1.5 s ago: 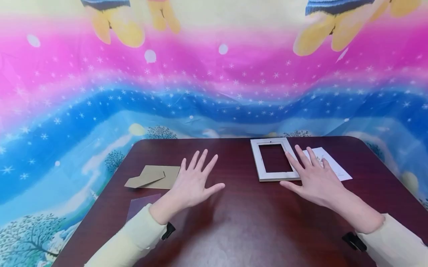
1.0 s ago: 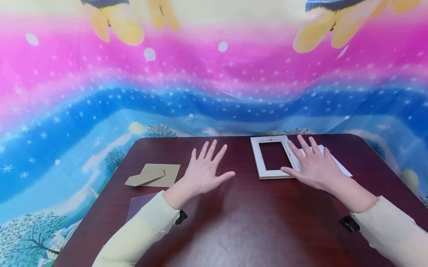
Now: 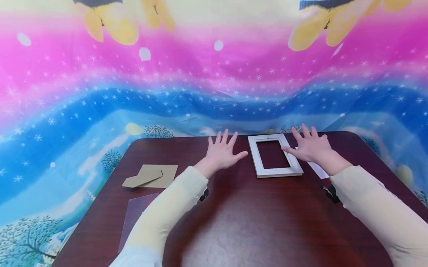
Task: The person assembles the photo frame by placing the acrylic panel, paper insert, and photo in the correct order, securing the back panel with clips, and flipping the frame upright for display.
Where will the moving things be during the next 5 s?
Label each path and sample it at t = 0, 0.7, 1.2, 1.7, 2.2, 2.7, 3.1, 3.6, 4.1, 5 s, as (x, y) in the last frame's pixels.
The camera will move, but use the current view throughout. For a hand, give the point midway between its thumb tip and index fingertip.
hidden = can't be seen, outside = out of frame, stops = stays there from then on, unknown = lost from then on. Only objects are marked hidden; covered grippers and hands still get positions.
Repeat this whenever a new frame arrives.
white picture frame: (273, 155) (273, 155) (273, 155) (273, 154) (273, 154) (274, 153) (275, 151) (272, 151) (265, 157) (251, 176)
left hand: (244, 142) (259, 144) (260, 152) (258, 156) (259, 158) (260, 157) (260, 156) (254, 154) (245, 161) (230, 173)
right hand: (291, 138) (292, 143) (288, 149) (292, 152) (294, 153) (297, 153) (297, 151) (293, 150) (287, 154) (273, 168)

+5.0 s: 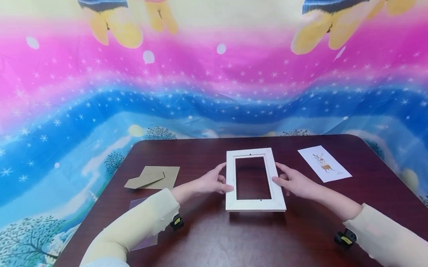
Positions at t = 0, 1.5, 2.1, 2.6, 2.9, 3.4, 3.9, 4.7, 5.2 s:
white picture frame: (253, 179) (249, 193) stops
left hand: (232, 175) (230, 187) (231, 187) (223, 183) (194, 184) (150, 199) (141, 204) stops
right hand: (275, 171) (271, 188) stops

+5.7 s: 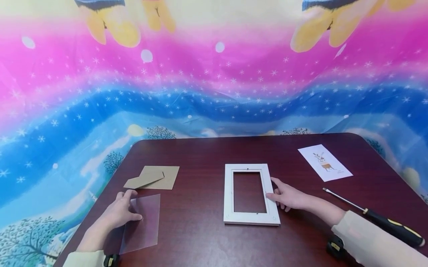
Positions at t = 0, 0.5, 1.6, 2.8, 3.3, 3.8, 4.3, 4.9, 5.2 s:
clear acrylic panel: (141, 222) (141, 221) (151, 204) (210, 172) (229, 170) (241, 173) (245, 178) (247, 186) (248, 189)
left hand: (140, 206) (137, 205) (142, 186) (195, 157) (217, 155) (230, 159) (236, 161) (241, 168) (241, 170)

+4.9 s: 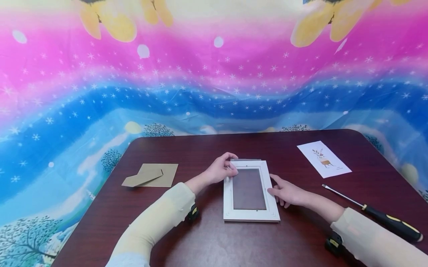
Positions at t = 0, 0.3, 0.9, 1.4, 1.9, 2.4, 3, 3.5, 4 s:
left hand: (240, 166) (241, 167) (241, 171) (242, 172) (242, 172) (242, 172) (240, 171) (227, 163) (229, 166)

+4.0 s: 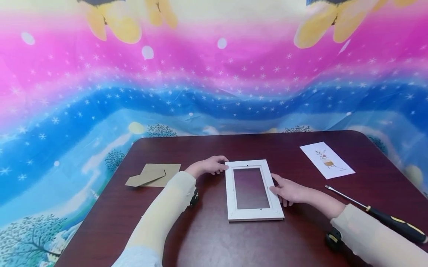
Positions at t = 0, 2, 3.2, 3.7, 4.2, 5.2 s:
deer picture card: (327, 159) (326, 160) hidden hidden hidden (296, 153)
right hand: (272, 182) (339, 165) unknown

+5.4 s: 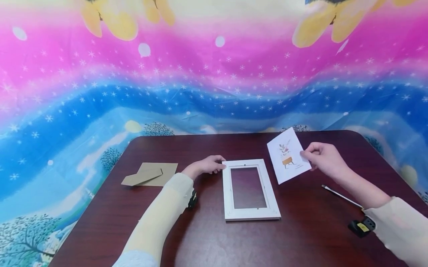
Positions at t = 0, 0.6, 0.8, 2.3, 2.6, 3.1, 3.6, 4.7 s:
deer picture card: (289, 155) (273, 170) (270, 175) (253, 184) (250, 187) stops
right hand: (306, 156) (283, 170) (279, 173) (248, 188) (244, 190) (240, 192) stops

